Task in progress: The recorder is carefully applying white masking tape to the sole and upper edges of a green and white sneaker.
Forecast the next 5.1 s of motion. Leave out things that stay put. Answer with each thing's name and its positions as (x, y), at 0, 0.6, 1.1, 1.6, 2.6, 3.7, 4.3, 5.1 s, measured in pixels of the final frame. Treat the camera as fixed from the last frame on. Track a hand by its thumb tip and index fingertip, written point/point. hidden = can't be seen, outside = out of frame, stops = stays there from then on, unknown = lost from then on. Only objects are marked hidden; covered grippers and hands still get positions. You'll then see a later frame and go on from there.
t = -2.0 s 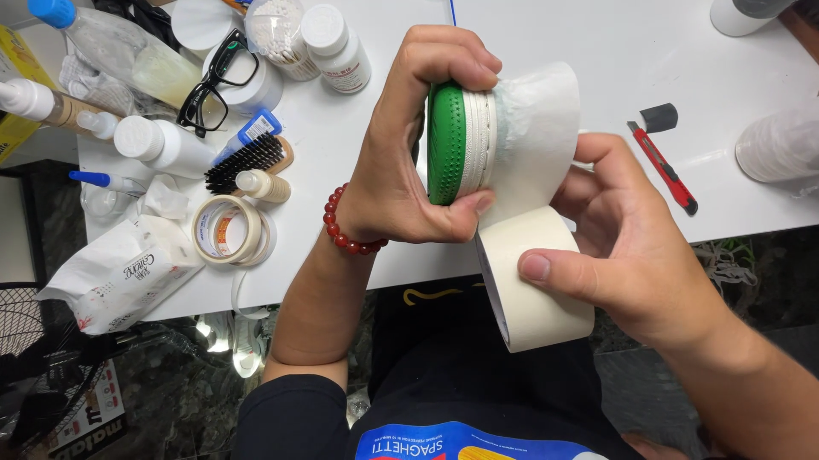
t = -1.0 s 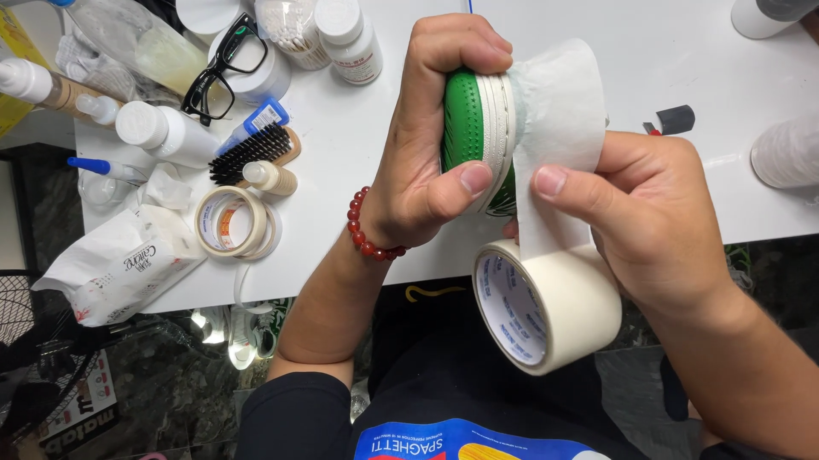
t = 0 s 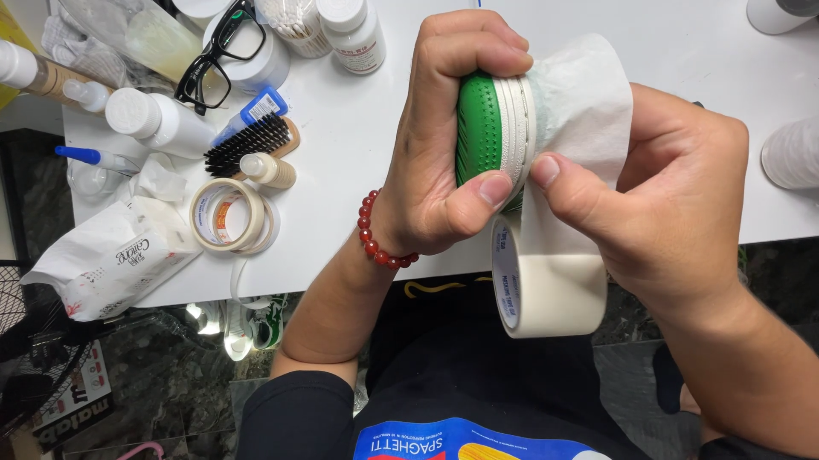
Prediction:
green and white sneaker: (514, 135) (511, 130) (508, 137) (511, 106) (421, 260) (418, 258) (405, 264) (399, 272)
wide roll of masking tape: (548, 279) (536, 277) (544, 278) (536, 277) (482, 399) (475, 384) (465, 347) (461, 352)
left hand: (500, 192)/(504, 75) (498, 184)/(500, 68) (496, 196)/(501, 77) (489, 196)/(460, 29) (414, 288)/(375, 181) (426, 294)/(381, 197) (407, 297)/(356, 194) (369, 269)/(350, 192)
right hand: (540, 160)/(539, 118) (526, 176)/(535, 106) (536, 153)/(541, 91) (518, 166)/(539, 84) (444, 304)/(461, 225) (440, 310)/(464, 251) (493, 415)/(492, 307) (480, 429)/(469, 369)

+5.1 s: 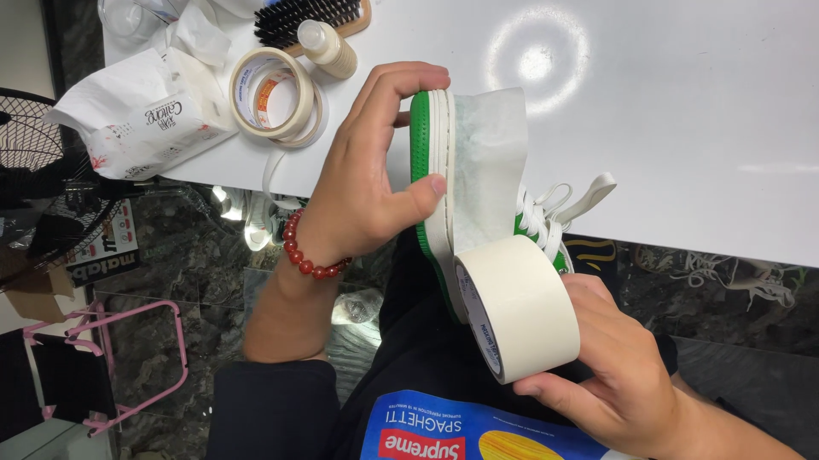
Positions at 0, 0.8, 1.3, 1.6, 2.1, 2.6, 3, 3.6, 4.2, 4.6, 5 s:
green and white sneaker: (471, 204) (450, 214) (447, 215) (455, 218) (491, 216) (514, 197) (522, 140) (492, 145) (470, 145) (482, 177) (479, 156)
wide roll of masking tape: (516, 309) (513, 305) (521, 298) (523, 322) (556, 348) (547, 366) (527, 327) (524, 316) (559, 305) (510, 318) (543, 319)
left hand: (436, 192)/(437, 88) (423, 221)/(439, 186) (420, 228)/(444, 162) (460, 245)/(454, 125) (479, 239)/(472, 114) (501, 248)/(463, 69) (518, 200)/outside (486, 207)/(418, 4) (466, 208)/(375, 15) (480, 242)/(389, 55) (480, 240)/(383, 53)
right hand: (517, 392)/(521, 329) (538, 371)/(515, 330) (559, 360)/(534, 317) (594, 365)/(546, 296) (532, 254)/(544, 236) (536, 277)/(555, 222) (534, 221)/(533, 139) (510, 254)/(490, 209) (523, 217)/(503, 195) (521, 210)/(513, 187) (517, 203)/(550, 183)

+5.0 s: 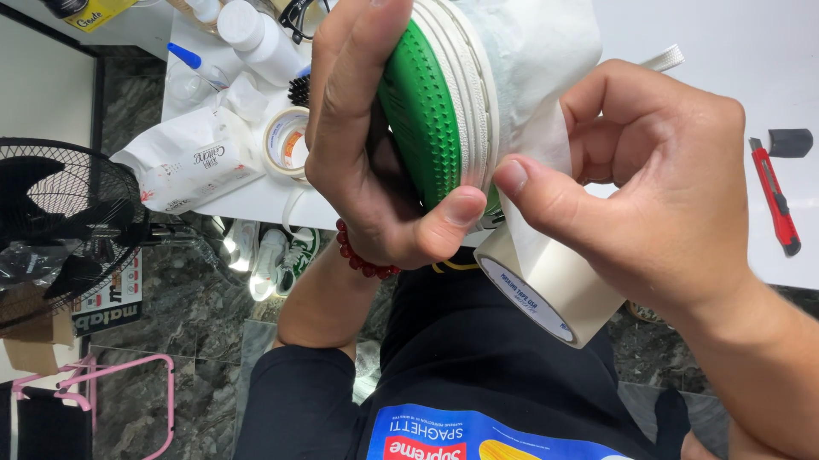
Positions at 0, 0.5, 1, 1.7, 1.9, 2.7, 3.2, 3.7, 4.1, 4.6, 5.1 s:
green and white sneaker: (473, 115) (464, 118) (456, 126) (450, 123) (445, 121) (446, 127) (457, 140) (446, 140) (444, 142) (418, 131) (420, 144)
wide roll of masking tape: (548, 284) (555, 286) (548, 300) (521, 304) (545, 329) (522, 308) (517, 316) (487, 326) (478, 342) (481, 287) (516, 292)
left hand: (479, 198)/(386, 5) (471, 202)/(370, 8) (452, 197)/(355, 45) (437, 186)/(345, 22) (436, 184)/(333, 8) (430, 184)/(341, 7) (453, 195)/(375, 30) (421, 178)/(352, 18) (415, 185)/(353, 10) (376, 133)/(315, 20) (362, 126)/(311, 11)
right hand: (513, 166)/(543, 150) (504, 164)/(558, 101) (478, 188)/(569, 63) (488, 207)/(550, 31) (497, 209)/(535, 62) (480, 207)/(505, 79) (485, 195)/(513, 59) (472, 231)/(526, 41) (479, 246)/(501, 72) (525, 377)/(545, 254) (517, 309)/(532, 300)

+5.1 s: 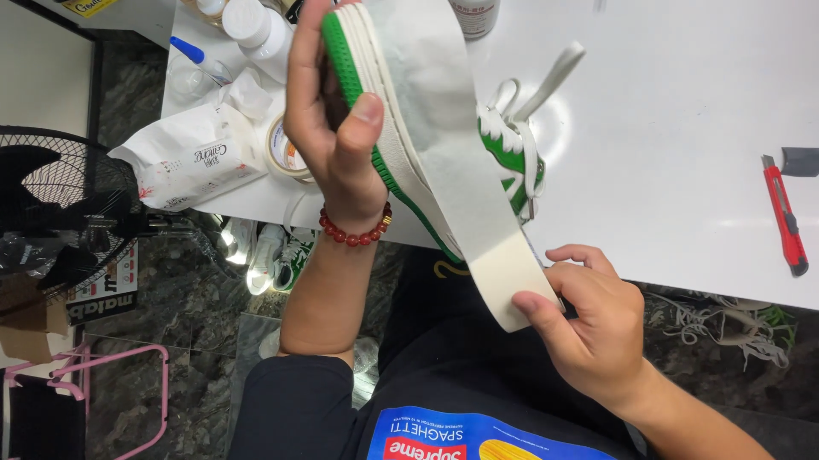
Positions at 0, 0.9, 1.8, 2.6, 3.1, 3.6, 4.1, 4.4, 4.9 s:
green and white sneaker: (429, 134) (444, 119) (442, 135) (439, 136) (431, 133) (439, 145) (446, 142) stops
wide roll of masking tape: (516, 281) (519, 242) (521, 288) (500, 308) (512, 312) (537, 309) (528, 307) (521, 310) (513, 308)
left hand: (376, 115)/(331, 7) (457, 181)/(377, 46) (438, 202)/(361, 54) (427, 200)/(347, 53) (415, 187)/(334, 40) (426, 192)/(343, 58) (413, 163)/(378, 43) (408, 157)/(376, 29) (453, 165)/(393, 51)
right hand: (517, 297)/(531, 289) (507, 160)/(517, 147) (474, 186)/(504, 154) (471, 211)/(502, 147) (467, 218)/(512, 148) (473, 222)/(513, 141) (460, 207)/(512, 146) (461, 210)/(515, 148) (472, 209)/(517, 139)

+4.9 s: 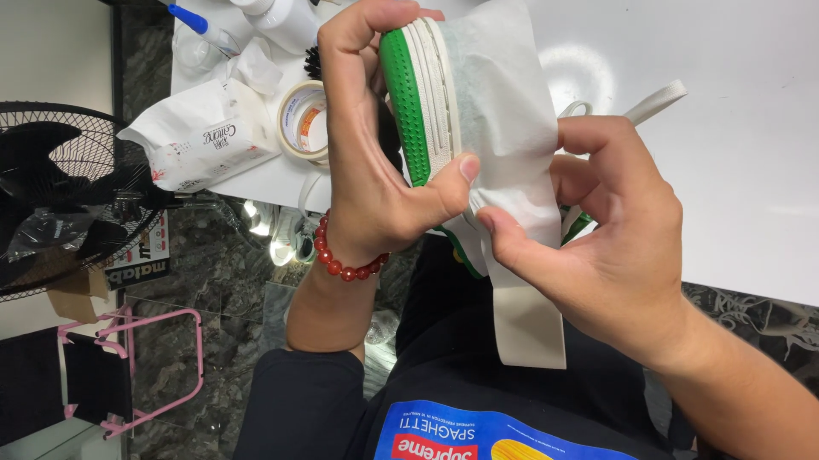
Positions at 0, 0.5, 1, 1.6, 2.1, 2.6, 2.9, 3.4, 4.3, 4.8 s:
green and white sneaker: (463, 143) (461, 143) (455, 146) (459, 148) (468, 146) (467, 140) (464, 139) (482, 142) (471, 144) (468, 146)
wide roll of masking tape: (530, 327) (529, 327) (517, 333) (528, 330) (527, 334) (517, 329) (517, 325) (543, 317) (534, 316) (530, 307)
left hand: (468, 166)/(401, 40) (439, 155)/(394, 37) (431, 161)/(385, 42) (442, 165)/(391, 48) (463, 170)/(407, 56) (464, 160)/(401, 39) (466, 168)/(392, 41) (489, 176)/(405, 45) (459, 179)/(394, 58) (460, 182)/(392, 72)
right hand: (487, 215)/(541, 138) (478, 207)/(542, 108) (489, 212)/(512, 158) (489, 207)/(504, 176) (491, 180)/(540, 158) (487, 202)/(543, 152) (489, 205)/(538, 145) (506, 195)/(537, 154) (513, 191)/(560, 128) (502, 206)/(487, 153)

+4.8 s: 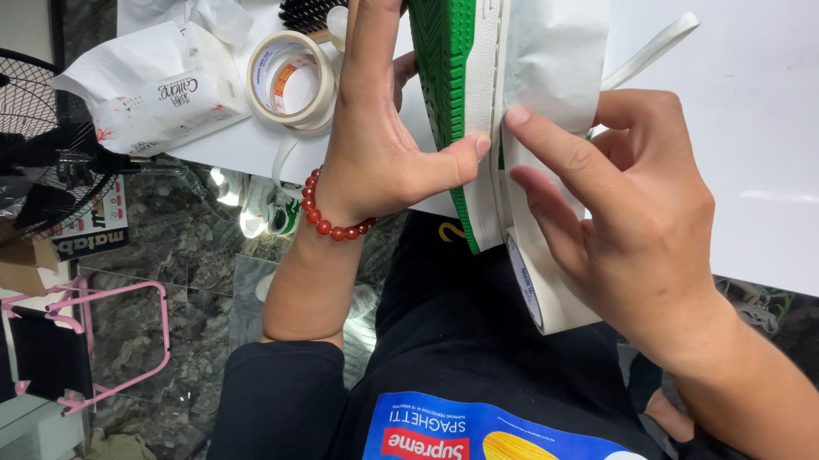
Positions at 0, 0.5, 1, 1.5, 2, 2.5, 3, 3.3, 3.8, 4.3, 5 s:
green and white sneaker: (493, 102) (488, 89) (480, 75) (483, 99) (477, 109) (469, 115) (464, 125) (453, 108) (470, 69) (474, 55) (471, 65)
wide roll of masking tape: (553, 281) (557, 268) (543, 297) (520, 291) (516, 294) (517, 300) (505, 303) (517, 286) (570, 266) (589, 250) (567, 282)
left hand: (475, 146)/(413, 7) (488, 99)/outside (474, 123)/outside (473, 135)/outside (471, 148)/outside (467, 143)/outside (467, 145)/outside (443, 121)/outside (479, 124)/outside (485, 123)/outside (465, 116)/outside
right hand: (522, 172)/(521, 109) (530, 149)/(501, 88) (529, 165)/(510, 103) (519, 161)/(494, 125) (558, 155)/(498, 145) (586, 133)/(492, 143) (542, 155)/(492, 155) (530, 187)/(552, 113) (519, 161)/(545, 146) (520, 159)/(537, 123) (514, 147)/(563, 90)

